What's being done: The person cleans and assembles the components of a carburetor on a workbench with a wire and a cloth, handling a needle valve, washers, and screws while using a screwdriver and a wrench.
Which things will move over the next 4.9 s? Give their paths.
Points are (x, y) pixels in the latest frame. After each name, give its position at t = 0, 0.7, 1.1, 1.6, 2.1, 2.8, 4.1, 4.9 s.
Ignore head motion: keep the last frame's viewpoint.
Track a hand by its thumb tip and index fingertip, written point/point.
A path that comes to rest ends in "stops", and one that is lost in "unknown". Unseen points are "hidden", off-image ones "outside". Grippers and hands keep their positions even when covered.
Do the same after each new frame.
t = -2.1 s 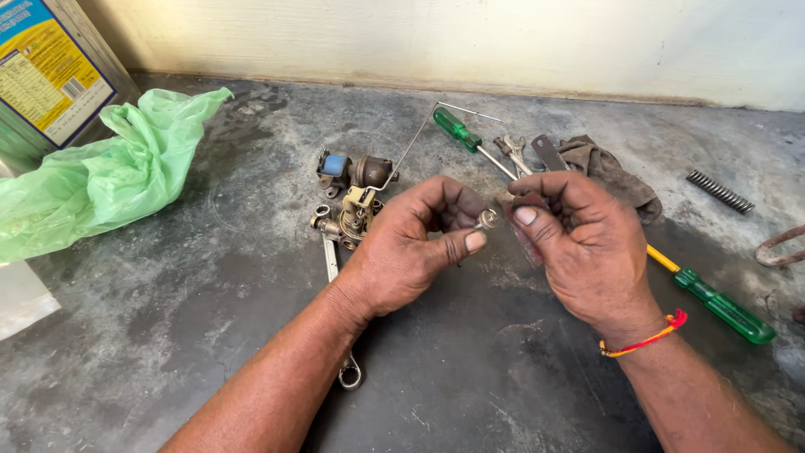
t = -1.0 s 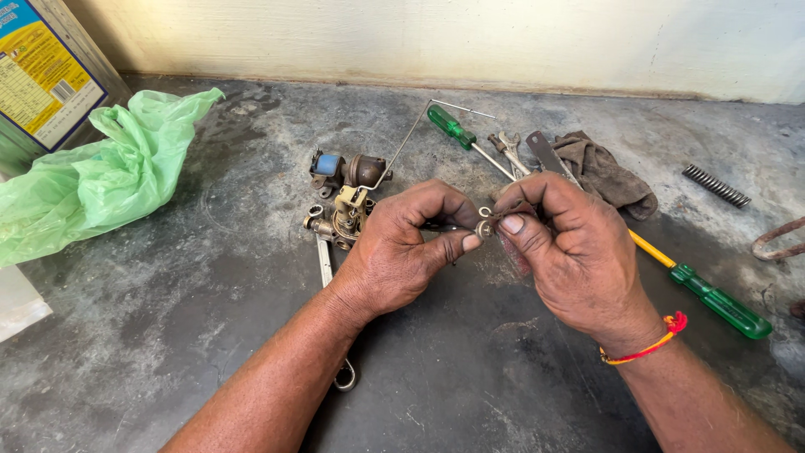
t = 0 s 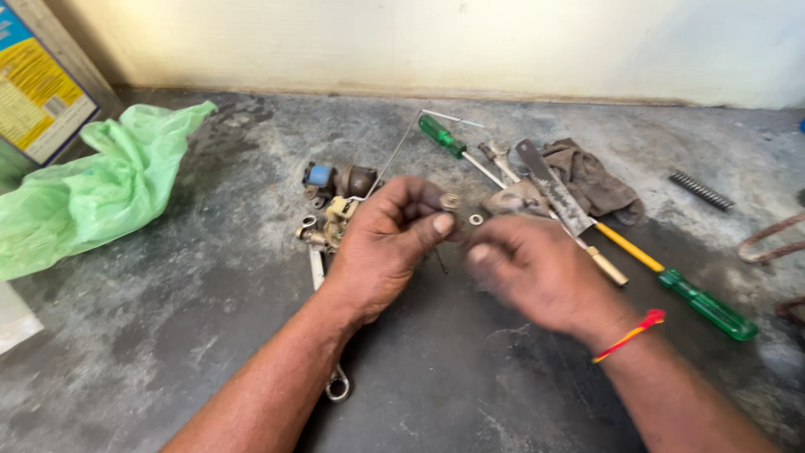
steel needle valve rod: (449, 204) (455, 203) (468, 222) (486, 249) hidden hidden (455, 254) (457, 192)
grey-brown cloth rag: (591, 181) (592, 127) (462, 219) (479, 220) (461, 207) (435, 196) (565, 151) (565, 151)
left hand: (449, 215)/(448, 199) (452, 219)/(458, 205) (462, 245)/(456, 249) (465, 257)/(472, 246) (475, 240)/(470, 242) (441, 210)/(446, 197) (465, 223)/(468, 227) (448, 209)/(465, 218)
right hand: (475, 248)/(474, 240) (651, 136)/(669, 161) (481, 245)/(478, 214) (492, 205)/(490, 210) (481, 239)/(477, 215) (457, 245)/(451, 209) (492, 236)/(477, 206) (479, 255)/(490, 223)

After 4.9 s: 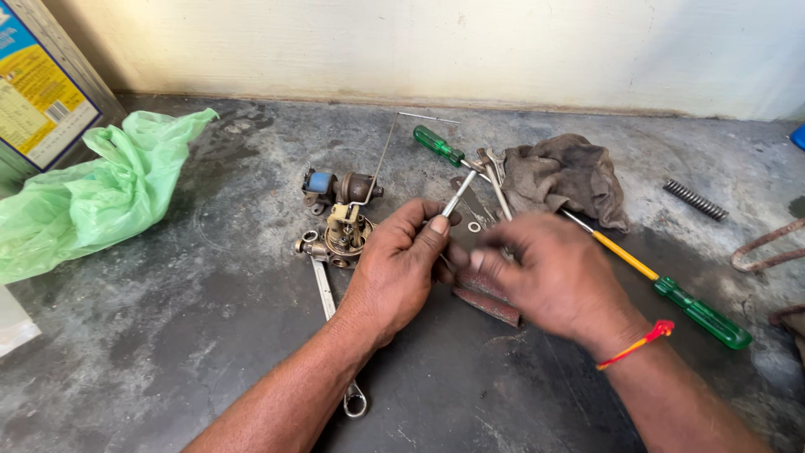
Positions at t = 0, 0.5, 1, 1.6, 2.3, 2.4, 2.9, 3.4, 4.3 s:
steel needle valve rod: (454, 201) (453, 201) (480, 222) (485, 229) (484, 242) (487, 235) (487, 234) (430, 190) (405, 167)
folded reddish sandpaper: (487, 301) (524, 223) (529, 214) (528, 205) (518, 216) (530, 200) (527, 202) (531, 203) (587, 168)
left hand: (444, 219)/(461, 227) (435, 215)/(463, 232) (463, 233)/(490, 251) (474, 239)/(490, 270) (485, 256)/(466, 256) (484, 251)/(464, 253) (481, 252)/(463, 256) (424, 210)/(434, 222) (401, 191)/(415, 194)
right hand: (475, 264)/(486, 232) (519, 200)/(515, 195) (510, 209)/(518, 198) (507, 205)/(519, 200) (509, 211)/(525, 206) (505, 212)/(526, 205) (499, 211)/(526, 203) (535, 208)/(548, 203) (580, 168)/(593, 166)

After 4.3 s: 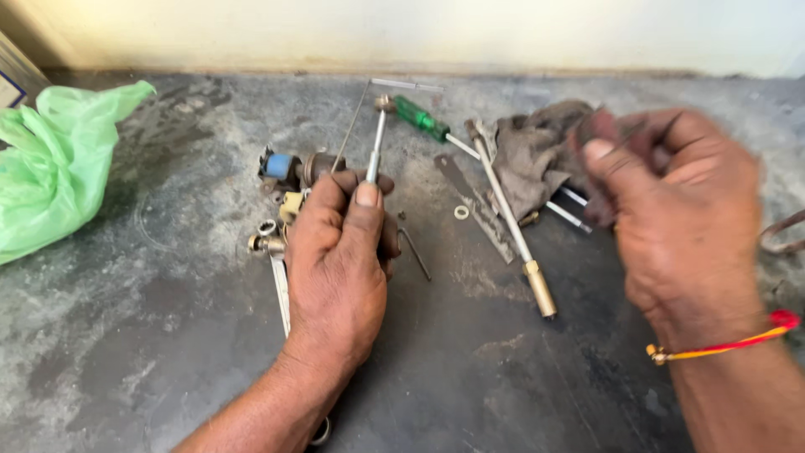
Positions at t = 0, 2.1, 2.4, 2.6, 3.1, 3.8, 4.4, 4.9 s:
steel needle valve rod: (374, 161) hidden hidden (542, 24) (446, 171) (461, 193) (487, 219) (485, 225)
folded reddish sandpaper: (599, 151) hidden (470, 307) (470, 307) (470, 307) (544, 213) (514, 194) (493, 208)
left hand: (369, 191)/(389, 193) outside outside (498, 102)/(534, 130) (432, 186)/(461, 186) (449, 209)/(479, 196) (472, 222)/(503, 208) (468, 221)/(500, 210)
right hand: (591, 153)/(607, 149) (681, 386)/(679, 372) (572, 400)/(568, 376) (491, 388)/(483, 359) (515, 216)/(522, 216) (535, 204)/(531, 185) (500, 199)/(526, 201) (492, 205)/(521, 205)

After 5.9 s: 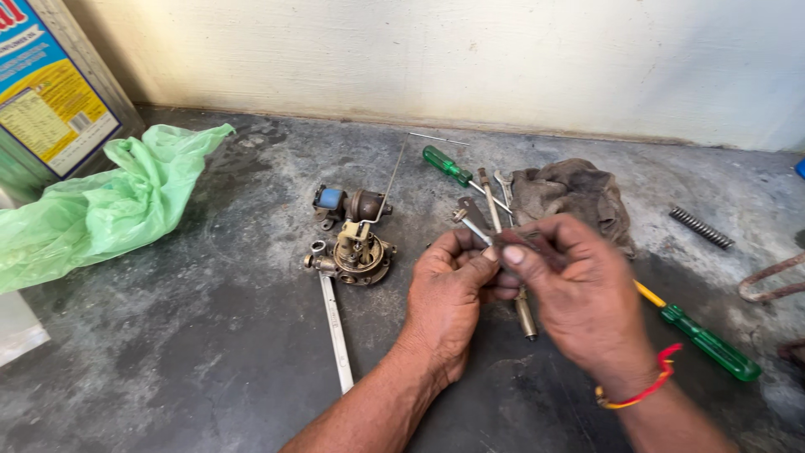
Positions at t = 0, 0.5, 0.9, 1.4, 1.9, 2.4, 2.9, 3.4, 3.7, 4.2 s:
steel needle valve rod: (478, 233) (472, 229) (492, 260) (468, 233) (499, 250) (508, 261) (506, 257) (516, 240) (542, 232) (533, 235)
folded reddish sandpaper: (516, 245) (516, 252) (521, 269) (526, 256) (547, 243) (546, 254) (545, 266) (544, 280) stops
brass carburetor body with bent wire: (356, 254) (356, 254) (356, 254) (356, 254) (356, 254) (356, 254) (360, 254) (377, 205) (420, 233) (457, 252)
left hand: (495, 243)/(501, 241) (490, 233)/(500, 258) (476, 229)/(484, 243) (482, 236)/(476, 229) (493, 238)/(492, 237) (504, 248)/(490, 240) (377, 249)/(330, 245) (321, 172)/(355, 181) (381, 204)/(410, 201) (413, 216)/(431, 226)
right hand: (513, 252)/(512, 241) (507, 259)/(506, 249) (506, 260)/(503, 258) (506, 260)/(507, 253) (541, 237)/(539, 236) (508, 265)/(505, 232) (521, 238)/(529, 211) (552, 222)/(562, 205) (589, 225)/(612, 209) (571, 233)/(596, 216)

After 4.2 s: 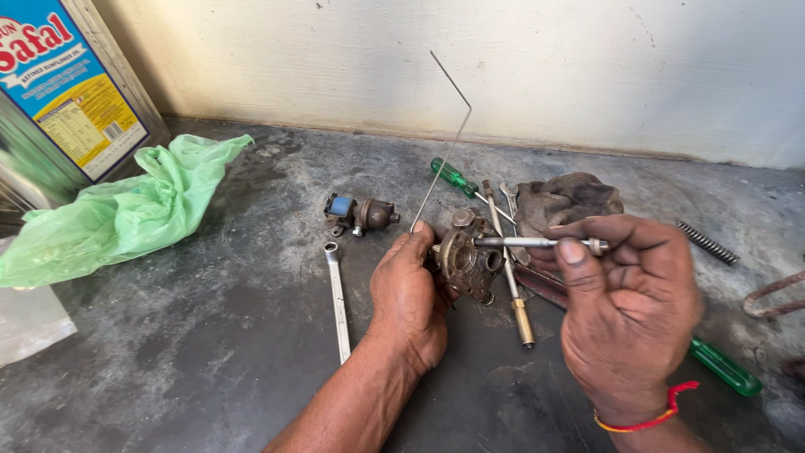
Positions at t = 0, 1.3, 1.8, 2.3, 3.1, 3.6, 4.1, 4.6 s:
steel needle valve rod: (535, 243) (525, 235) (512, 243) (502, 236) (491, 248) (442, 267) (429, 274) (435, 271)
brass carburetor body with bent wire: (463, 259) (463, 227) (458, 228) (443, 220) (440, 226) (403, 231) stops
left hand: (420, 223)/(438, 233) (437, 207)/(442, 187) (420, 199)/(430, 176) (401, 191)/(414, 165) (398, 186)/(417, 161) (341, 187)/(392, 169) (335, 191)/(392, 171) (344, 186)/(401, 169)
right hand: (572, 242)/(596, 226) (552, 232)/(545, 241) (538, 247)/(517, 233) (530, 252)/(523, 240) (504, 279)/(522, 260) (450, 304)/(464, 288) (462, 298)/(443, 296) (466, 282)/(441, 306)

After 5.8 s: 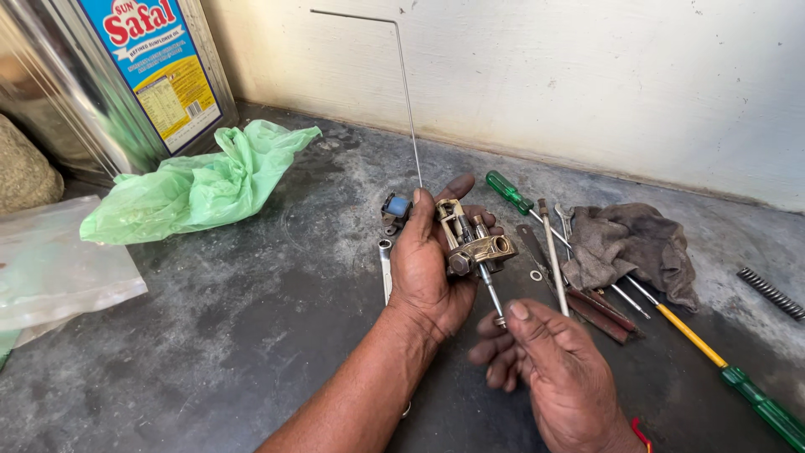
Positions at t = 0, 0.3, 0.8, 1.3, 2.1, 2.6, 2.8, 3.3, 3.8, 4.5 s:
steel needle valve rod: (489, 286) (490, 282) (489, 279) (501, 307) (491, 325) (495, 335) (492, 338) (452, 335) (483, 340) (483, 340)
folded reddish sandpaper: (600, 315) (600, 315) (600, 315) (600, 315) (600, 315) (600, 315) (600, 315) (600, 315) (577, 309) (542, 300)
brass carburetor body with bent wire: (470, 243) (475, 244) (478, 242) (489, 253) (481, 267) (490, 281) (493, 282) (455, 244) (470, 256) (497, 306)
left hand: (416, 190)/(471, 179) (422, 186)/(478, 178) (421, 185)/(479, 178) (437, 174)/(495, 168) (428, 180)/(490, 195) (446, 186)/(507, 205) (452, 191)/(510, 209) (396, 168)/(453, 182) (450, 190)/(473, 205) (512, 232)/(520, 250)
right hand: (518, 316)/(490, 335) (502, 322)/(499, 330) (513, 311)/(490, 334) (489, 332)/(509, 328) (475, 350)/(499, 340) (484, 360)/(488, 319) (477, 361)/(481, 316) (466, 384)/(483, 387) (538, 331)/(554, 324) (547, 293)/(538, 291)

